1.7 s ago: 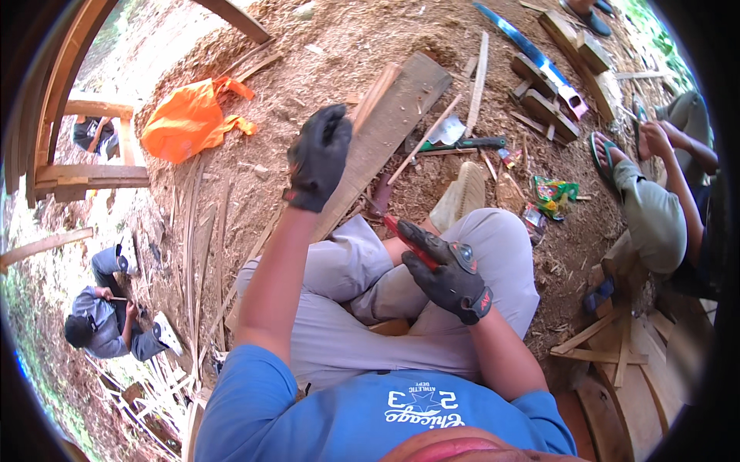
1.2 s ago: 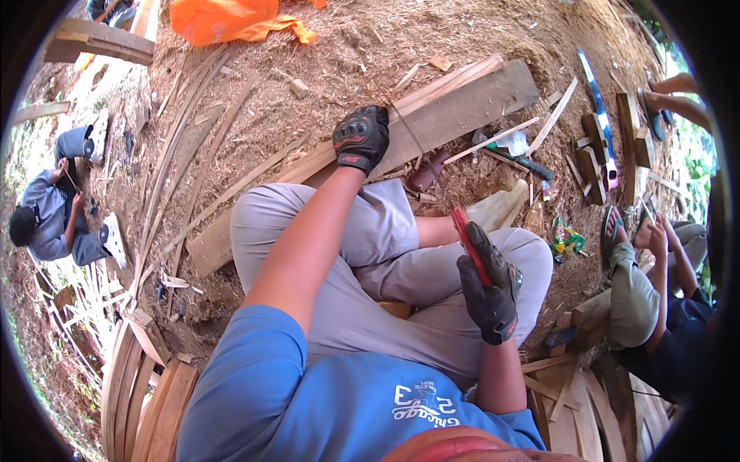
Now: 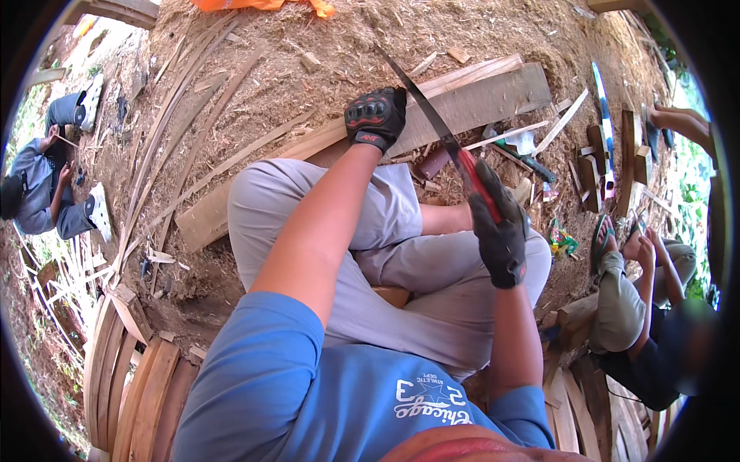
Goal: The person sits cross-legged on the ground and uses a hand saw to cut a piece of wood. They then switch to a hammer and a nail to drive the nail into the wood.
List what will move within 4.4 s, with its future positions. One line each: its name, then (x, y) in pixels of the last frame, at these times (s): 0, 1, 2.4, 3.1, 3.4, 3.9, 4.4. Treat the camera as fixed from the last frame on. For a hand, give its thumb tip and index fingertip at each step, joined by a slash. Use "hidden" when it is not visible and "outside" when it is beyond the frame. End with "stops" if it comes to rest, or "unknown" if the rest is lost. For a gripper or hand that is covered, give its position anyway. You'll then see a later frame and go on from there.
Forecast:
hand saw with red handle: (445, 136) (435, 133) (437, 127) (448, 119) (440, 93) (430, 116) (420, 86)
long wooden strip: (324, 136) (327, 138) (328, 134) (400, 95) (398, 94) (333, 129) (327, 133)
left hand: (400, 95)/(393, 101) (400, 96)/(395, 103) (408, 104)/(395, 93) (395, 109)/(384, 88) (398, 102)/(387, 94) (406, 104)/(393, 99) (406, 103)/(392, 100)
right hand: (476, 199)/(483, 169) (465, 204)/(472, 168) (464, 197)/(472, 166) (459, 176)/(469, 139) (458, 154)/(466, 126) (455, 175)/(466, 143) (449, 134)/(455, 108)

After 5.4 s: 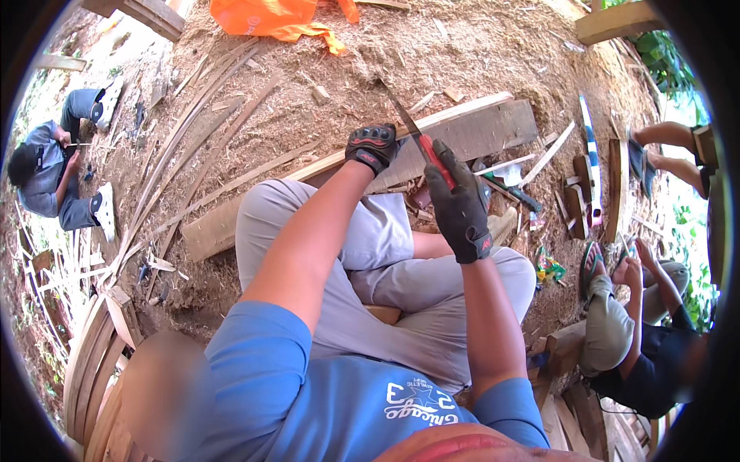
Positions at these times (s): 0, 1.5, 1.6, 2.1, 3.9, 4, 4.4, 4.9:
hand saw with red handle: (414, 129) (438, 176) (478, 234) (536, 294) (535, 300) stops
long wooden strip: (332, 161) (340, 160) (342, 159) (295, 100) (314, 69) stops
short wooden piece: (464, 109) (465, 110) (465, 110) (465, 110) (347, 230) (351, 228) (369, 221) (371, 206)
left hand: (403, 143)/(392, 139) (403, 142)/(393, 139) (403, 143)/(391, 138) (387, 78)/(363, 60) (331, 241)/(368, 233) (329, 237)/(369, 229) (345, 232)/(378, 229) (352, 226)/(380, 224)
right hand: (437, 175)/(443, 152) (465, 234)/(471, 210) (512, 312)/(518, 285) (547, 382)/(556, 358) (494, 346)/(504, 336) (500, 348)/(510, 338) (522, 370)/(535, 358) (535, 370)/(552, 355)

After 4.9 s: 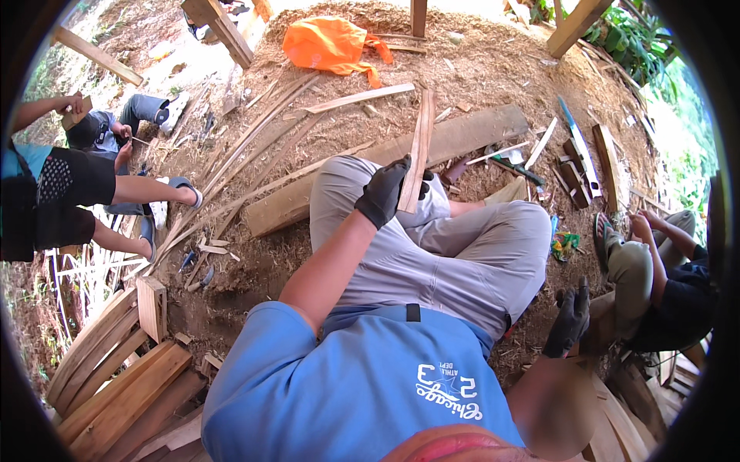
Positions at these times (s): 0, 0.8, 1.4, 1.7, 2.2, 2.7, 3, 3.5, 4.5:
short wooden piece: (419, 150) (404, 146) (452, 123) (455, 138) (445, 135) stops
hammer with green and black handle: (516, 169) (516, 169) (516, 169) (516, 169) (516, 169) (516, 169) (515, 174) (518, 179) (559, 223)
left hand: (408, 160)/(425, 165) (393, 154)/(413, 157) (440, 147)/(430, 130) (440, 158)/(433, 140) (420, 153)/(407, 132) (397, 136)/(393, 129) (416, 158)/(408, 138) (410, 160)/(405, 147) (412, 155)/(405, 143)
right hand: (573, 293)/(584, 278) (582, 286)/(595, 270) (572, 296)/(581, 281) (570, 313)/(580, 299) (575, 268)/(582, 256) (524, 160)/(532, 158) (539, 171)/(543, 170) (531, 183)/(535, 183) (562, 244)/(569, 251)

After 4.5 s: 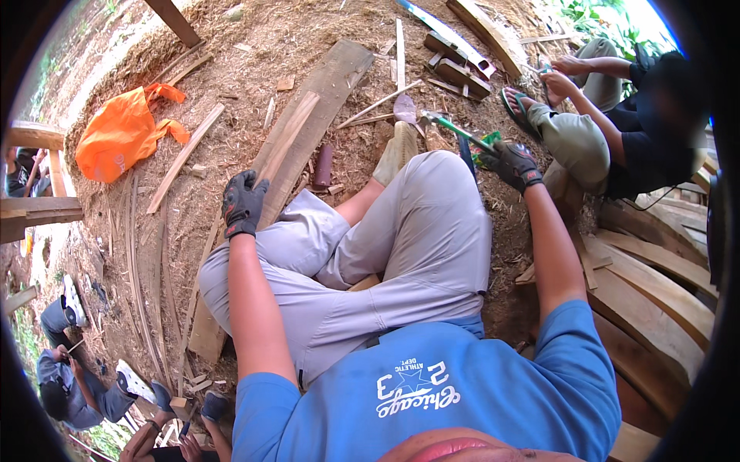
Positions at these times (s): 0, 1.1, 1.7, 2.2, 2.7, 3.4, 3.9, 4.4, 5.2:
hammer with green and black handle: (467, 136) (526, 224) (479, 243) (481, 225) (479, 231) (477, 239) (475, 239) (481, 244) (481, 244)
chisel with blue handle: hidden hidden hidden hidden hidden hidden (408, 197) (408, 197) (487, 235)
left hand: (265, 182)/(250, 174) (182, 212)/(188, 202) (135, 279)/(144, 266) (122, 424)/(114, 403) outside (135, 455)/(124, 435) (115, 409)/(111, 375) (130, 417)/(123, 387) (158, 430)/(153, 410)
right hand: (484, 157)/(494, 156) (509, 233)/(502, 240) (472, 258)/(474, 258) (466, 246)/(475, 241) (466, 234)/(475, 228) (469, 249)/(475, 247) (462, 252)/(472, 251) (431, 219)/(440, 209) (501, 240)/(495, 239)

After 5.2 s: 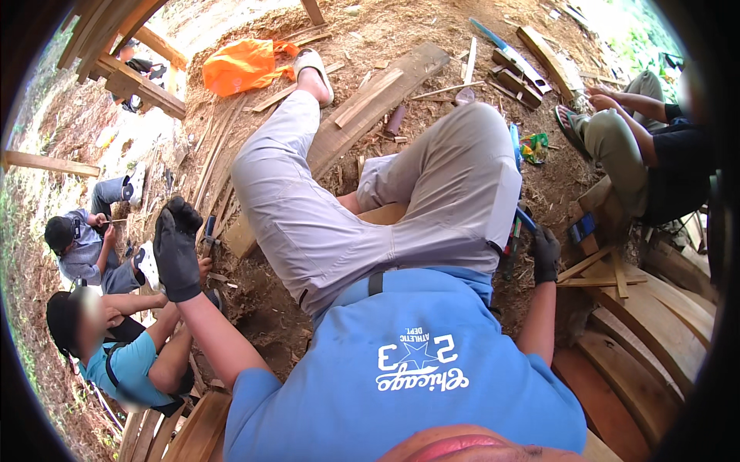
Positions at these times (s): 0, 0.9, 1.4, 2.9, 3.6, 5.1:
hammer with green and black handle: (516, 231) (516, 231) hidden (519, 233) (475, 50) (409, 66)
chisel with blue handle: (524, 218) (510, 96) hidden (324, 74) (327, 68) (333, 78)
left hand: (165, 215)/(175, 200) (371, 117)/(365, 81) (452, 75)/(449, 53) (314, 50)/(316, 53) (309, 45)/(313, 55) (315, 54)/(323, 68)
right hand: (537, 228)/(532, 229) (539, 97)/(538, 94) (447, 67)/(453, 64) (518, 247)/(524, 249) (476, 66)/(480, 68) (403, 79)/(410, 81)

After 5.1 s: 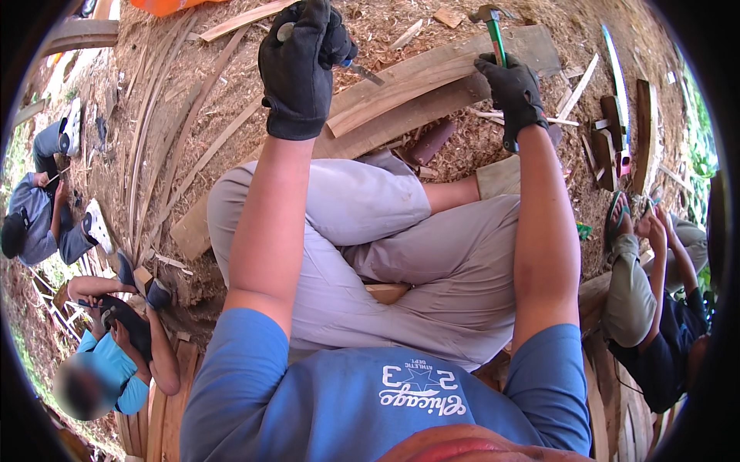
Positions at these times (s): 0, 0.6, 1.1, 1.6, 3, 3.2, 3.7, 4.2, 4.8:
hammer with green and black handle: (499, 52) (496, 51) (515, 52) (516, 45) (520, 46) (530, 47) (643, 105) (625, 94) hidden
chisel with blue handle: (346, 62) (344, 63) (353, 61) (500, 31) (499, 48) (497, 52) (506, 3) (508, 8) (503, 10)
left hand: outside/(327, 37) outside/(325, 39) outside/(326, 41) outside (537, 4)/(527, 18) (539, 4)/(522, 17) (540, 19)/(516, 26) (533, 20)/(517, 24) (538, 24)/(507, 23)
right hand: (477, 62)/(484, 64) (477, 63)/(482, 65) (495, 56)/(496, 61) (497, 47)/(496, 61) (503, 47)/(500, 63) (520, 55)/(512, 58) (622, 138)/(611, 126) (613, 130)/(611, 122) (674, 151)/(667, 149)

